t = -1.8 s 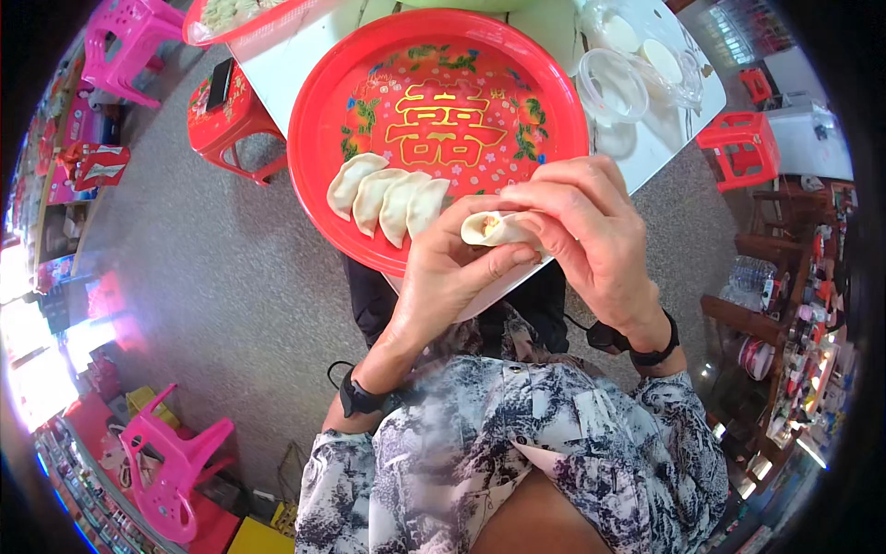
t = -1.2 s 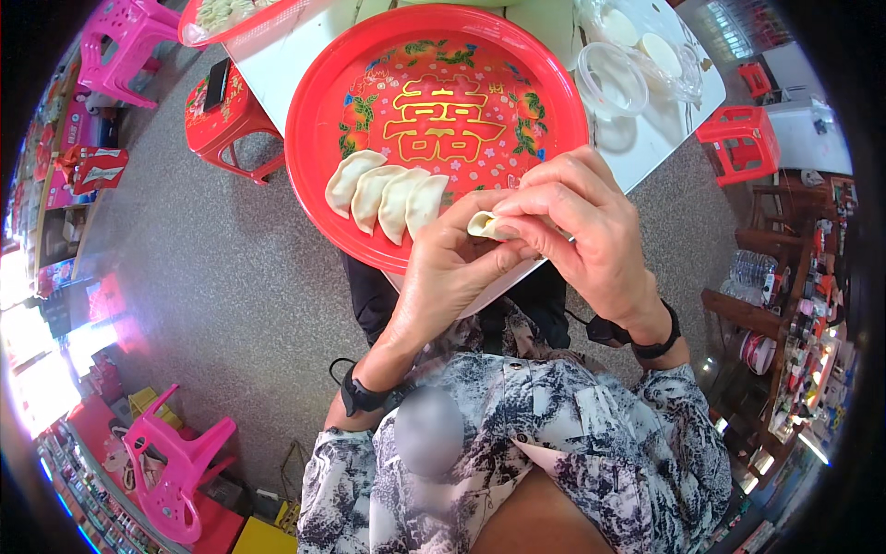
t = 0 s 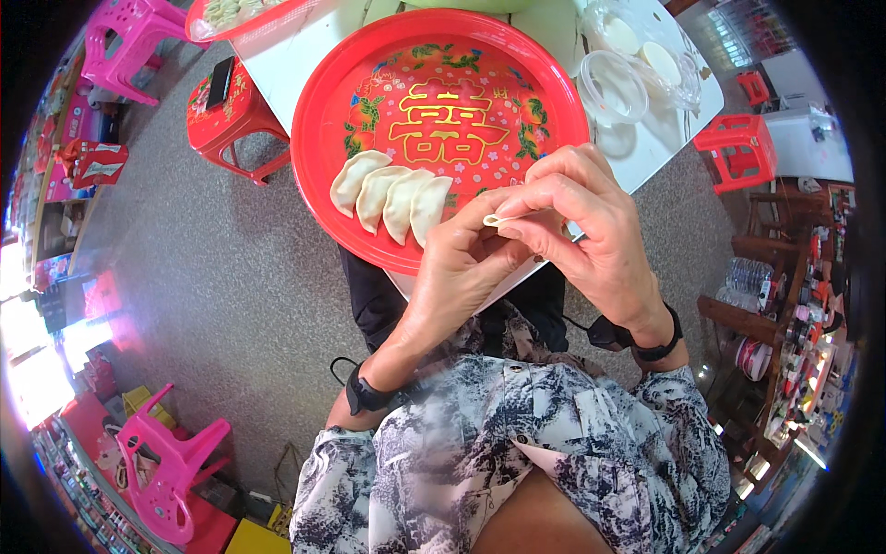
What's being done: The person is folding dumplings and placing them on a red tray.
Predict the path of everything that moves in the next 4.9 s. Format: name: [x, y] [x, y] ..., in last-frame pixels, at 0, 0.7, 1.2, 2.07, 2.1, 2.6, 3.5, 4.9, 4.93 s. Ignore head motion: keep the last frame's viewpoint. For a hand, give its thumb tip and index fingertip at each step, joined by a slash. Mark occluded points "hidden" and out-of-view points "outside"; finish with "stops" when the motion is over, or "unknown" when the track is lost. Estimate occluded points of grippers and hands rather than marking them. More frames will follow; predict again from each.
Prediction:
folded dumpling: [498, 222] [524, 211] [524, 216] [524, 208] [526, 207] [508, 208] [522, 216] stops
right hand: [518, 228]/[522, 209] [517, 231]/[528, 195] [515, 221]/[513, 204] [507, 226]/[508, 188] [508, 227]/[508, 183] [517, 216]/[513, 193] [524, 235]/[520, 188] [555, 237]/[557, 197] [555, 239]/[558, 201]

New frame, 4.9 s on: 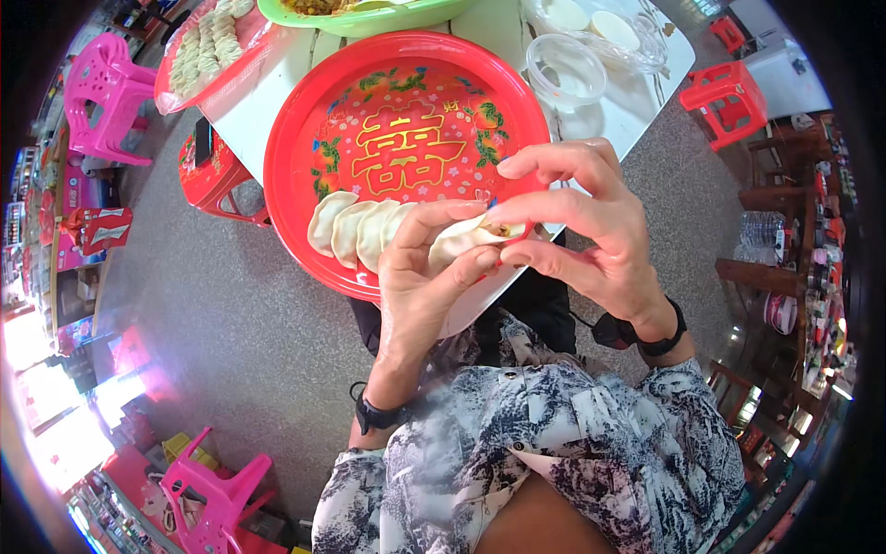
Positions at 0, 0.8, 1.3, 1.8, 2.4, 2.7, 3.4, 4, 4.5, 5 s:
folded dumpling: [473, 237] [472, 229] [469, 230] [467, 230] [465, 217] [462, 217] [474, 215] [477, 213] [476, 230] [490, 221]
left hand: [492, 254]/[471, 206] [483, 242]/[468, 204] [487, 241]/[458, 206] [497, 244]/[463, 208] [501, 231]/[465, 182] [499, 228]/[460, 165] [498, 234]/[459, 170] [503, 232]/[478, 191] [505, 241]/[485, 205] [506, 234]/[488, 192]
right hand: [514, 250]/[506, 212] [516, 247]/[511, 194] [501, 236]/[495, 205] [504, 222]/[503, 204] [506, 207]/[504, 183] [498, 210]/[493, 184] [515, 216]/[517, 185] [517, 210]/[523, 180] [514, 214]/[515, 199] [505, 225]/[487, 167]

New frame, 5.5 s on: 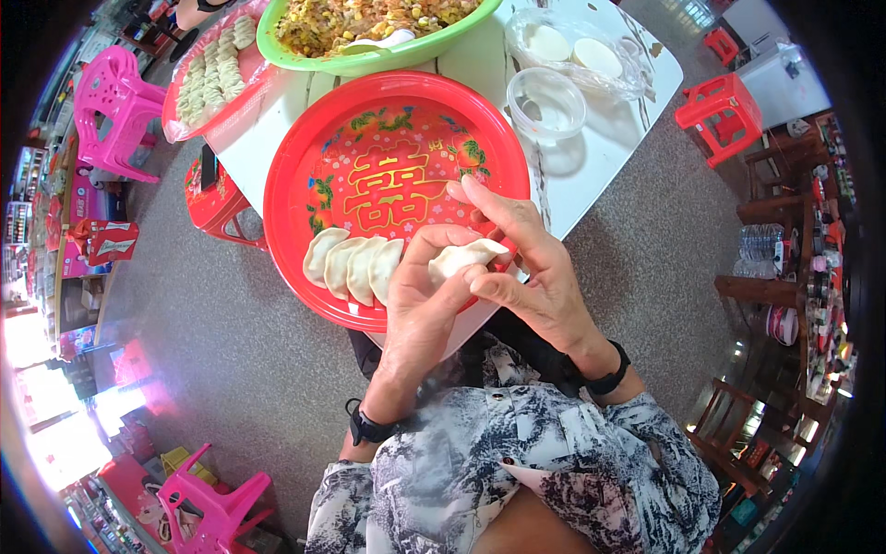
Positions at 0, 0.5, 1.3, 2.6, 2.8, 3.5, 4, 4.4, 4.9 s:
folded dumpling: [465, 258] [459, 269] [457, 277] [455, 271] [447, 278] [452, 267] [448, 271] [449, 273] [467, 262]
left hand: [481, 266]/[466, 235] [490, 285]/[469, 231] [486, 293]/[463, 206] [456, 296]/[429, 208] [462, 301]/[430, 203] [451, 288]/[440, 233] [463, 295]/[456, 241] [464, 297]/[461, 248] [469, 289]/[469, 256]
right hand: [476, 267]/[464, 199] [477, 261]/[448, 227] [474, 278]/[448, 244] [456, 295]/[439, 226] [456, 284]/[435, 252] [447, 291]/[429, 220] [452, 279]/[431, 246] [447, 283]/[428, 249] [454, 285]/[445, 238]

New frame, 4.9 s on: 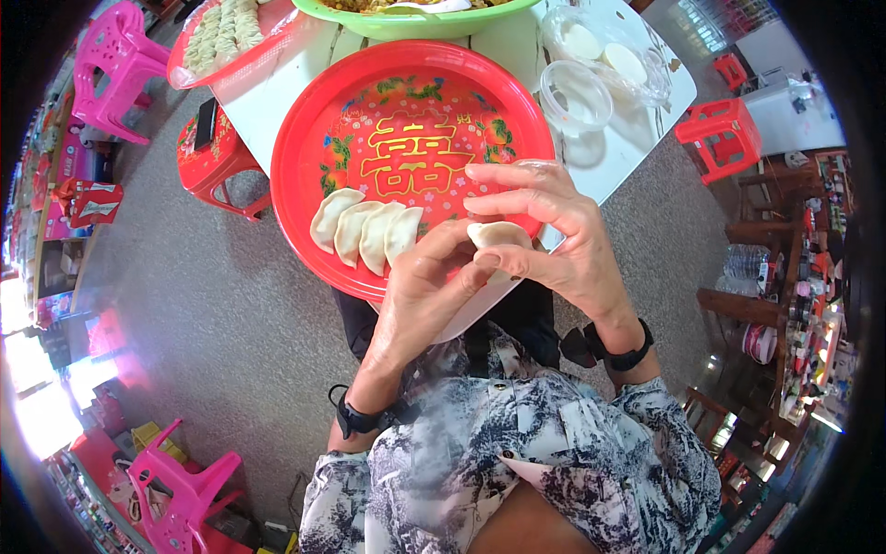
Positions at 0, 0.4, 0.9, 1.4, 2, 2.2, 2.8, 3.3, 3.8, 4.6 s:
folded dumpling: [498, 235] [498, 233] [501, 235] [499, 237] [488, 234] [496, 234] [485, 229] [481, 182] [496, 197] [502, 200]
left hand: [495, 264]/[496, 231] [488, 269]/[493, 241] [492, 266]/[496, 231] [498, 267]/[497, 237] [494, 260]/[500, 223] [497, 260]/[496, 217] [476, 244]/[473, 203] [442, 180]/[462, 154] [464, 196]/[478, 161] [472, 206]/[478, 170]
right hand: [486, 256]/[481, 207] [488, 244]/[484, 224] [488, 245]/[484, 217] [486, 241]/[480, 226] [485, 238]/[476, 223] [498, 239]/[487, 202] [513, 219]/[505, 173] [521, 196]/[518, 161] [511, 195]/[496, 171] [520, 221]/[523, 165]

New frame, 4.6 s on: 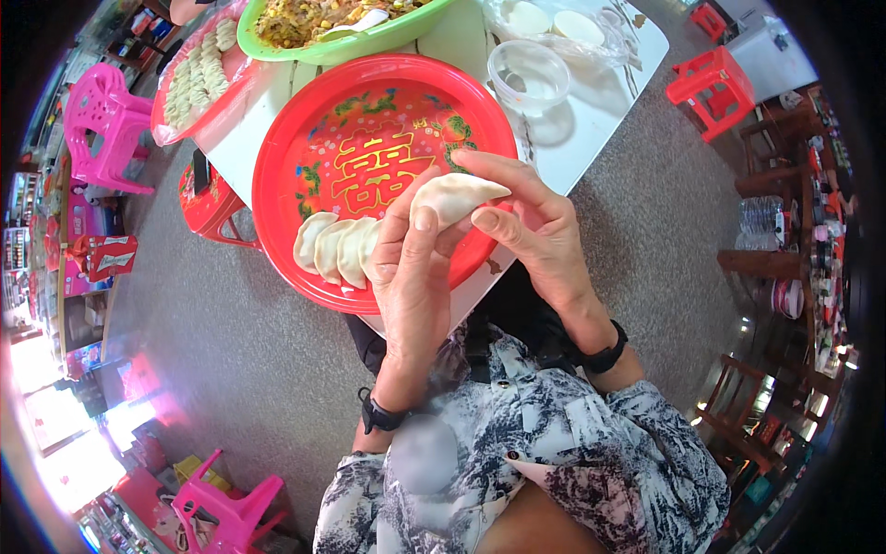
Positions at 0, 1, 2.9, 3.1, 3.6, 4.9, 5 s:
folded dumpling: [454, 198] [452, 206] [457, 217] [463, 215] [453, 225] [426, 242] [426, 243]
left hand: [420, 211]/[428, 173] [428, 205]/[430, 177] [478, 234]/[413, 132] [478, 234]/[416, 131] [472, 241]/[419, 139] [443, 253]/[412, 210] [442, 254]/[412, 212]
right hand: [475, 215]/[471, 158] [473, 203]/[463, 173] [478, 223]/[452, 188] [480, 207]/[456, 185] [470, 215]/[449, 202] [448, 212]/[442, 212] [445, 211]/[440, 210]

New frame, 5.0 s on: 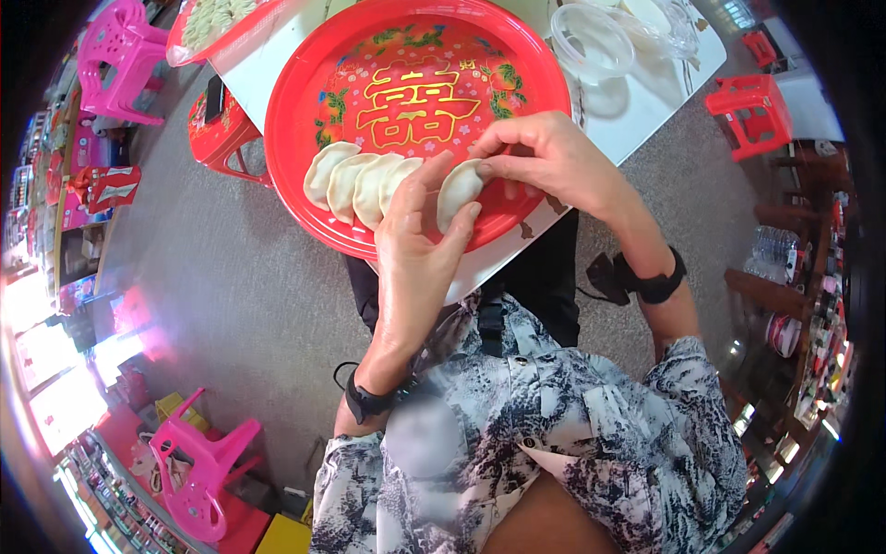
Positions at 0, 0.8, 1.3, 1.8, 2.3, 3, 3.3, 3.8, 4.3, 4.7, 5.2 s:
folded dumpling: [458, 191] [433, 198] [437, 188] [433, 195] [436, 169] stops
round white dumpling wrapper: [648, 15] [648, 15] [648, 15] [648, 15] [648, 15] [639, 8] [639, 10] [682, 15] [569, 52] [499, 91] [418, 78]
left hand: [473, 207]/[446, 156] [447, 220]/[423, 172] [441, 214]/[420, 170] [422, 218]/[405, 181] [453, 216]/[450, 174] [477, 223]/[483, 188] [483, 224]/[490, 189] [499, 200]/[506, 161] [490, 94]/[522, 69] [449, 104]/[492, 85] [390, 82]/[420, 59]
right hand: [484, 160]/[477, 159] [436, 168]/[430, 162] [461, 190]/[462, 178] [493, 171]/[497, 166] [639, 9]/[645, 10] [631, 17]/[642, 13] [642, 17]/[643, 18] [699, 21]/[692, 20] [600, 82]/[591, 73] [522, 164]/[516, 141] outside

